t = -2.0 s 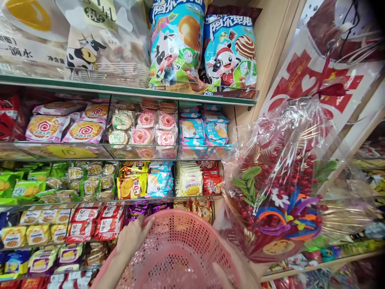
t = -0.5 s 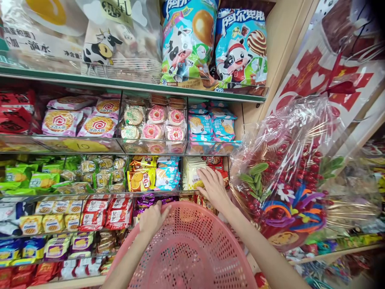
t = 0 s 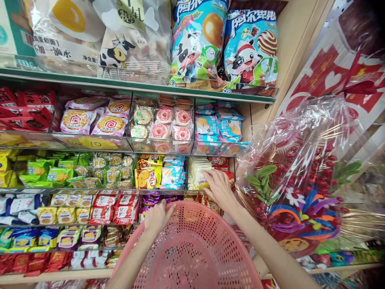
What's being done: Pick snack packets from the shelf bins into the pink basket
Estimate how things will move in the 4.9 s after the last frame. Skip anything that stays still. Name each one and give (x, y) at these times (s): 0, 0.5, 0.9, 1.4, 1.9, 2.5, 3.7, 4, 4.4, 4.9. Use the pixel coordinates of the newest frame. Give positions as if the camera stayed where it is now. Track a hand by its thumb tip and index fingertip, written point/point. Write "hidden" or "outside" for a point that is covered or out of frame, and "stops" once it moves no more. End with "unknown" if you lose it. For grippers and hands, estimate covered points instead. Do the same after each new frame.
pink plastic basket: (186, 255) (186, 255) (187, 261) (186, 274) (189, 275) (199, 269) (200, 255) (201, 260) (199, 259) (193, 257)
cream and yellow snack packet: (201, 179) (202, 186) (195, 209) (176, 254) (177, 255) (191, 262) stops
left hand: (174, 205)/(165, 206) (172, 205)/(164, 206) (173, 206)/(163, 206) (173, 210)/(164, 212) (175, 211)/(165, 212) (186, 212)/(177, 211) (188, 212)/(180, 209) (186, 219)/(178, 218) (183, 218)/(176, 217) (177, 215)/(169, 213)
right hand: (206, 186)/(203, 172) (206, 189)/(203, 184) (198, 215)/(196, 206) (177, 259)/(177, 247) (178, 272)/(176, 240) (192, 274)/(181, 240) (190, 275)/(183, 247) (190, 282)/(182, 258) (187, 277)/(182, 258) (207, 183)/(204, 170)

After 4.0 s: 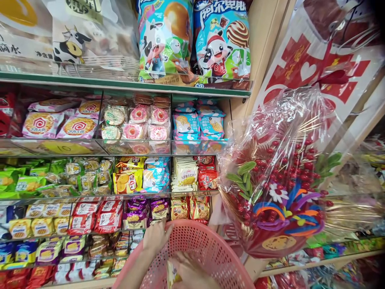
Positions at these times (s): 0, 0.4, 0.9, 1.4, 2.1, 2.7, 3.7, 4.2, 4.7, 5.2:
pink plastic basket: (186, 267) (185, 266) (178, 264) (180, 266) (179, 269) (175, 283) (179, 275) (180, 266) (182, 260) (183, 255)
cream and yellow snack packet: (188, 176) (188, 176) (188, 176) (188, 176) (190, 184) (167, 270) (170, 267) stops
left hand: (172, 224)/(164, 223) (169, 222)/(162, 221) (162, 220)/(155, 218) (161, 219)/(155, 218) (159, 219)/(153, 221) (160, 220)/(152, 219) (165, 218)/(156, 218) (165, 219)/(157, 220) (168, 220)/(161, 219) (169, 218)/(162, 219)
right hand: outside/(167, 265) (171, 287)/(167, 266) (189, 184)/(186, 172) (189, 185)/(185, 170) (192, 187)/(188, 186) (173, 270)/(175, 260) (175, 263)/(174, 248) outside/(166, 251) outside/(167, 254) (171, 283)/(169, 250)

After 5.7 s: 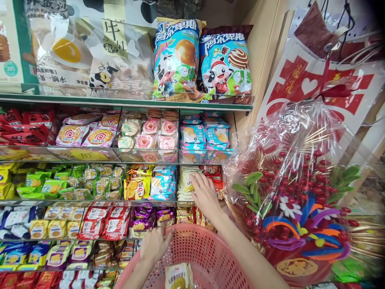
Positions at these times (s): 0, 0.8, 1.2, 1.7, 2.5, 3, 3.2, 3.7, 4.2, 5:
pink plastic basket: (186, 267) (188, 267) (187, 269) (187, 286) (187, 288) outside outside outside (193, 285) (187, 277)
cream and yellow snack packet: (189, 181) (189, 181) (196, 191) (177, 252) (180, 272) (177, 275) (174, 274) stops
right hand: (195, 190)/(190, 176) (201, 186)/(194, 175) (201, 191)/(197, 190) (182, 262)/(184, 252) (183, 274)/(185, 258) (171, 267)/(185, 247) (165, 278)/(180, 245) outside/(180, 247) outside/(181, 249) (196, 181)/(191, 168)

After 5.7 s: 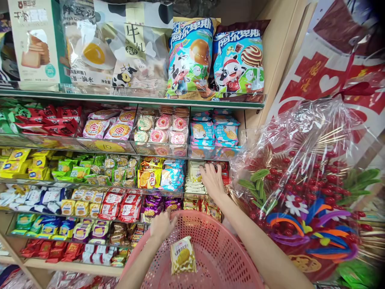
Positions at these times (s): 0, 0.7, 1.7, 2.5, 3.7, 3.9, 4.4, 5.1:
pink plastic basket: (192, 260) (193, 260) (191, 270) (193, 267) (193, 262) (193, 261) (191, 259) (191, 263)
cream and yellow snack packet: (197, 174) (202, 186) (184, 245) (180, 249) stops
right hand: (205, 175)/(201, 167) (203, 187)/(200, 188) (183, 247)/(183, 237) (178, 274)/(175, 231) (179, 269)/(176, 231) (185, 207)/(188, 207) (202, 174)/(198, 163) (204, 178)/(202, 177)

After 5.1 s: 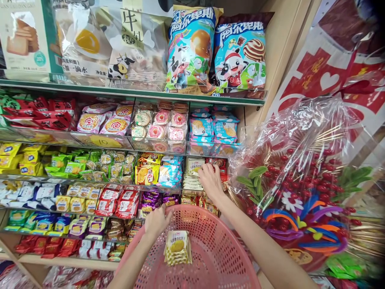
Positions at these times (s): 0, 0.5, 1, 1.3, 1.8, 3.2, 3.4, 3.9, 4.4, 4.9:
pink plastic basket: (188, 257) (187, 265) (187, 266) (187, 264) (187, 265) (188, 260) (187, 258) (187, 257) (187, 258) (188, 263)
cream and yellow snack packet: (196, 169) (185, 207) (183, 241) (179, 241) stops
cream and yellow snack packet: hidden (196, 167) (196, 167) (196, 167) (196, 167) (196, 167) (196, 167) (196, 167) (194, 167) (190, 199)
right hand: (202, 175)/(200, 174) (187, 213)/(189, 209) (182, 243)/(187, 236) (178, 244)/(183, 235) (176, 243)/(179, 225) (179, 263)/(172, 227) (174, 243)/(175, 220) (197, 169)/(193, 158) (200, 170)/(196, 169) (195, 204)/(194, 200)

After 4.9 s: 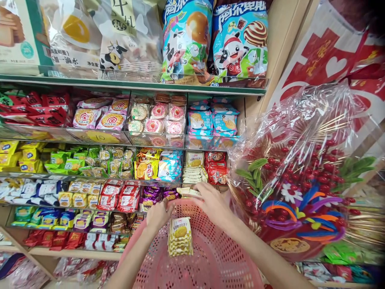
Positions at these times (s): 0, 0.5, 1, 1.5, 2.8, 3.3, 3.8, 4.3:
cream and yellow snack packet: (188, 193) (182, 226) (180, 226) stops
right hand: (194, 198)/(193, 194) (183, 236)/(182, 225) unknown

